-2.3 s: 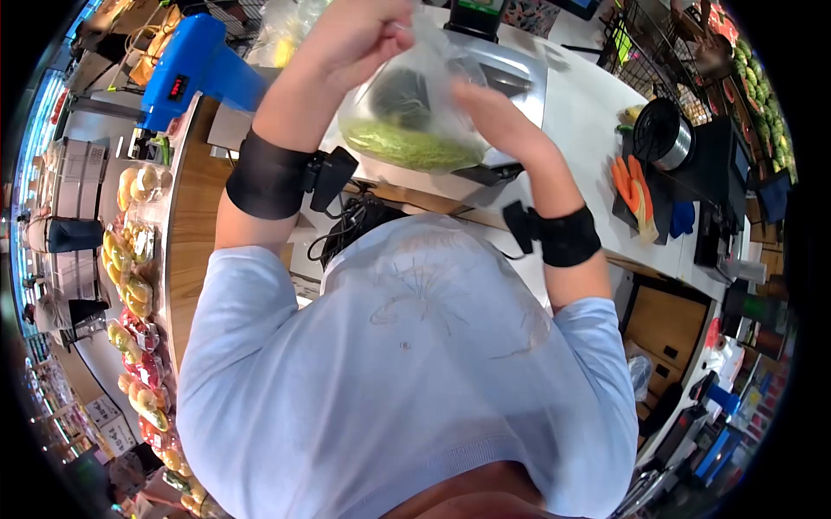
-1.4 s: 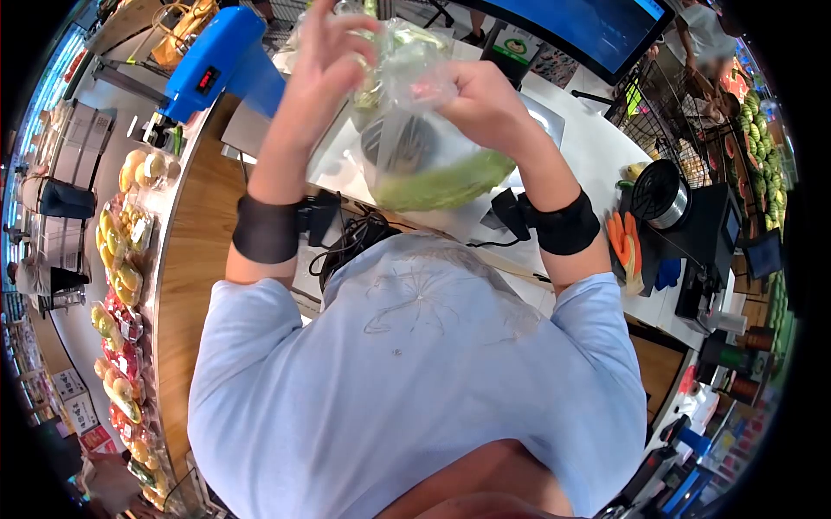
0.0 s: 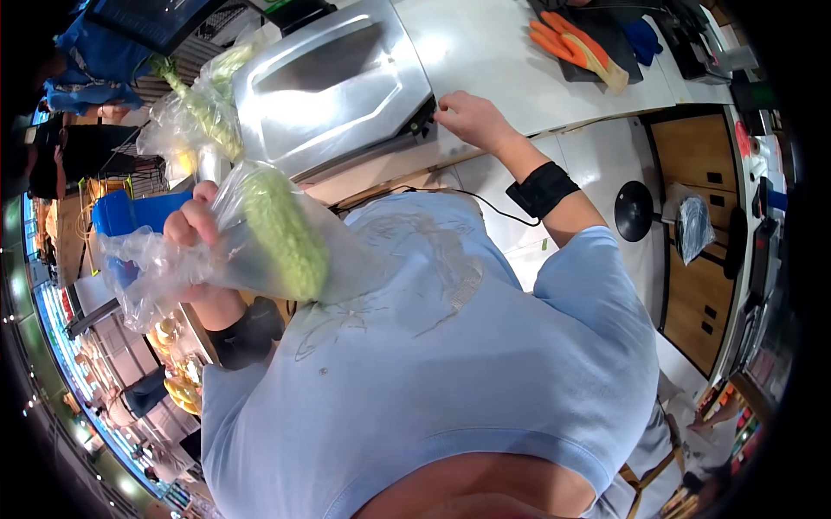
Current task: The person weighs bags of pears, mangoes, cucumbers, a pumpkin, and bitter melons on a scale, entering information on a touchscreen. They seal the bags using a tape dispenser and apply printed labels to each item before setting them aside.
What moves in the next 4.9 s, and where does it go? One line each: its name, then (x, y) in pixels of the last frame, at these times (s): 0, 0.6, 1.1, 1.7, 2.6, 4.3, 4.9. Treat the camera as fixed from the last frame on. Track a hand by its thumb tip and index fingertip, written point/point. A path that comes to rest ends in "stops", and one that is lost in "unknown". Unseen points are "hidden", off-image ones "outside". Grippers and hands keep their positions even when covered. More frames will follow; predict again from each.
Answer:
clear bag with bitter melon and dark green pumpkin: (266, 240) (251, 163) (257, 170) (242, 172) (228, 158) (226, 111) (215, 250)
white printed price label: hidden (354, 173) (296, 142) (261, 150) (245, 114) (288, 53) hidden
white printed price label: hidden hidden hidden hidden (460, 114) (325, 87) hidden
left hand: (184, 282)/(190, 247) (150, 194)/(165, 151) (145, 185)/(162, 146) (131, 204)/(137, 170) (90, 233)/(127, 207) (83, 138)/(72, 115) (154, 222)/(138, 196)
right hand: (449, 116)/(442, 114) (393, 151)/(403, 139) (285, 141)/(312, 86) (467, 84)/(468, 74) (464, 108)/(467, 106) outside/(265, 37) (167, 253)/(144, 232)

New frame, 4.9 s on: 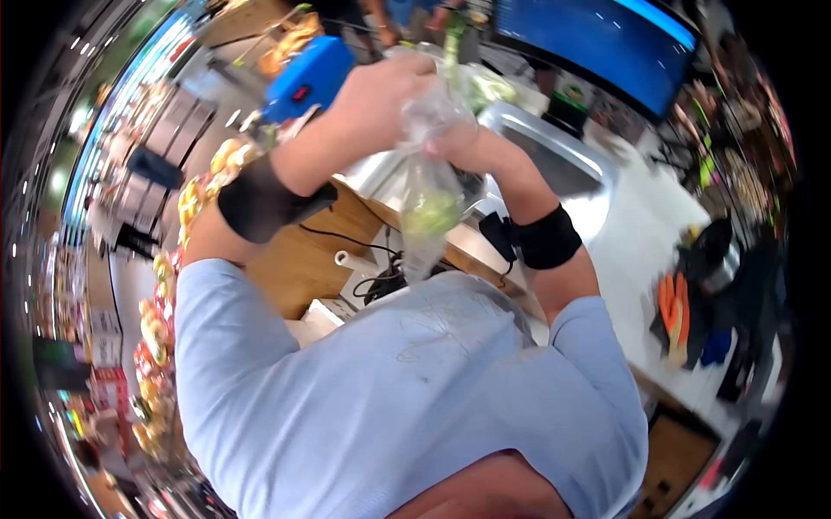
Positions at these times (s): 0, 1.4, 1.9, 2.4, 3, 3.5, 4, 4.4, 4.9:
clear bag with bitter melon and dark green pumpkin: (431, 188) (260, 132) (262, 146) (366, 150) (672, 198) (653, 202) (694, 139) (694, 139) hidden
long celtuce stalk in a clear bag: (453, 58) (453, 58) (453, 58) (453, 58) (453, 58) (453, 58) (446, 78) (448, 88) (416, 61)
left hand: (422, 121)/(436, 97) (250, 114)/(244, 119) (250, 113)/(246, 112) (369, 110)/(368, 88) (442, 109)/(443, 114) (435, 107)/(420, 102) (461, 120)/(438, 106) (453, 114)/(439, 112) (419, 101)/(416, 89)
right hand: (412, 147)/(403, 114) (262, 147)/(270, 146) (267, 144)/(273, 145) (376, 124)/(379, 131) (699, 182)/(693, 190) (678, 185)/(673, 194) (694, 160)/(706, 171) (653, 170)/(665, 173) (461, 101)/(474, 95)

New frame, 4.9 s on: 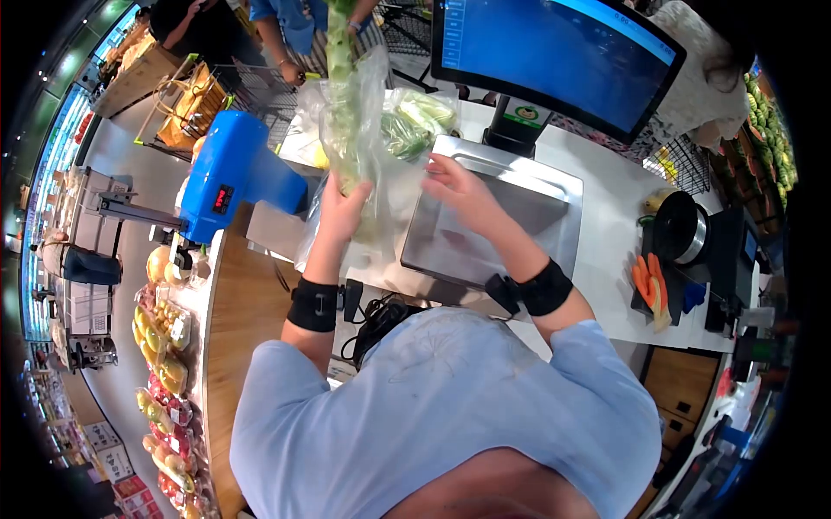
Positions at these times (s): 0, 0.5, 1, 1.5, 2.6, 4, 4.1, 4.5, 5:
long celtuce stalk in a clear bag: (348, 123) (468, 169) (460, 202) (459, 213) (459, 213) (442, 184) (472, 174) (514, 189) (494, 202)
left hand: (367, 180)/(358, 162) (436, 259)/(424, 199) (455, 316)/(455, 290) (456, 313)/(453, 292) (446, 306)/(425, 307) (450, 257)/(442, 249) (458, 240)/(442, 214) (475, 186)/(478, 185) (480, 137)/(483, 146)
right hand: (426, 179)/(432, 159) (458, 215)/(463, 176) (502, 230)/(501, 204) (545, 228)/(562, 199) (475, 51)/(481, 23) (488, 235)/(484, 201) (490, 242)/(479, 205) (511, 226)/(487, 186) (516, 214)/(490, 201)

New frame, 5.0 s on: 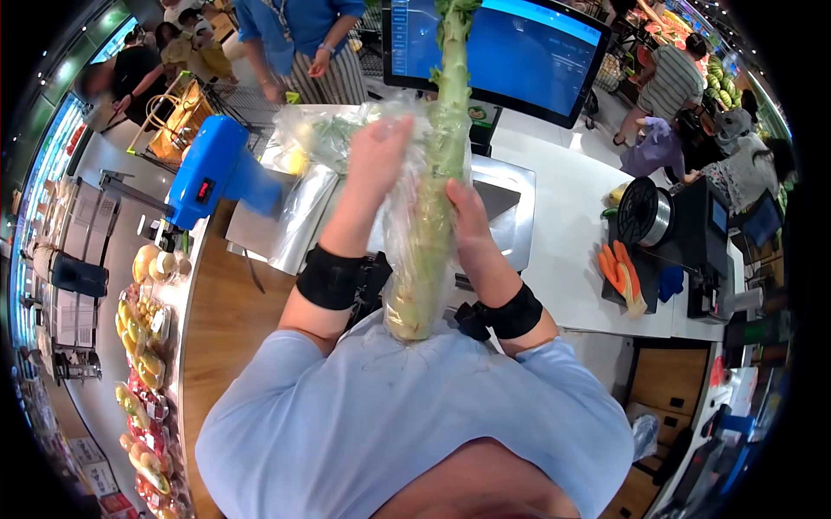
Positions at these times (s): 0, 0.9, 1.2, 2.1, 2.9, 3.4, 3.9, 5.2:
long celtuce stalk in a clear bag: (435, 182) (439, 167) (425, 184) (375, 207) (334, 218) (326, 224) (268, 227) (238, 217)
white printed price label: hidden hidden hidden hidden hidden (372, 242) (316, 223) (286, 241)
left hand: (404, 115)/(411, 126) (444, 128)/(480, 125) (435, 112)/(446, 136) (370, 196)/(387, 191) (313, 177)/(339, 184) (297, 205)/(343, 200) (257, 268)/(319, 218) (213, 241)/(267, 193)
right hand: (440, 176)/(421, 171) (423, 203)/(406, 181) (421, 190)/(405, 188) (539, 284)/(542, 278) (507, 286)/(511, 284) (396, 220)/(389, 217) (324, 225)/(328, 217) (297, 294)/(279, 277)

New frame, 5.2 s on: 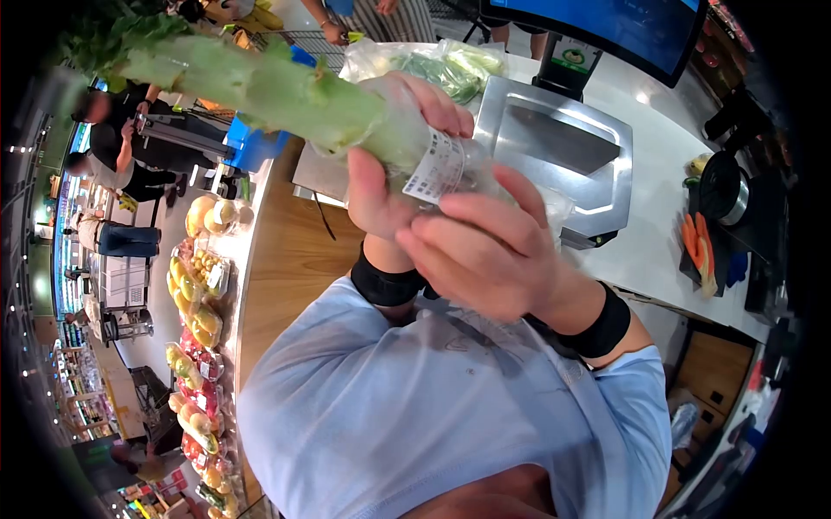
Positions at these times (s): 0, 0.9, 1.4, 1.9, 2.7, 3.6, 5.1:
long celtuce stalk in a clear bag: (370, 127) (408, 88) (413, 66) (397, 39) outside hidden hidden
clear bag of cucumbers: (426, 70) (426, 70) (426, 70) (403, 76) (411, 90) (557, 156) (578, 167)
white printed price label: (436, 167) (434, 94) (434, 60) (417, 25) hidden hidden hidden
left hand: (326, 164)/(408, 99) (434, 89)/(434, 68) (385, 78)/(373, 83) (384, 57)/(373, 61) (382, 22)/(391, 26) (527, 124)/(527, 115) outside
right hand: (435, 243)/(419, 219) (431, 179)/(431, 138) (427, 109)/(433, 101) (412, 63)/(424, 54) (416, 67)/(421, 50) (577, 128)/(564, 116) (634, 252)/(626, 263)

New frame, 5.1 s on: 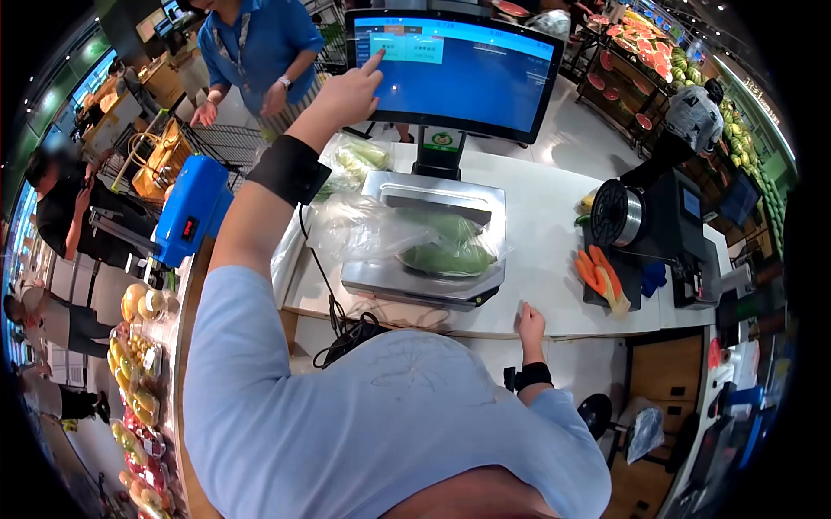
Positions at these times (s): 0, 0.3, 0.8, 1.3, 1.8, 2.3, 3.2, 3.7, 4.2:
clear bag of cucumbers: (435, 243) (435, 243) (435, 243) (417, 235) (412, 227) (394, 291) (455, 254) (402, 228) (406, 230)
left hand: (374, 96)/(372, 79) (354, 89)/(350, 75) (323, 259)/(307, 225) (367, 206)/(366, 199) (376, 131)/(372, 103) (417, 235)/(437, 210) (266, 105)/(261, 140) (193, 117)/(208, 154) (175, 142)/(200, 177)
right hand: (525, 300)/(522, 311) (527, 300)/(523, 315) (548, 252)/(544, 265) (412, 240)/(425, 186) (426, 176)/(412, 175) (399, 234)/(375, 238) (503, 306)/(508, 299) (487, 301)/(490, 298) (476, 237)/(473, 230)

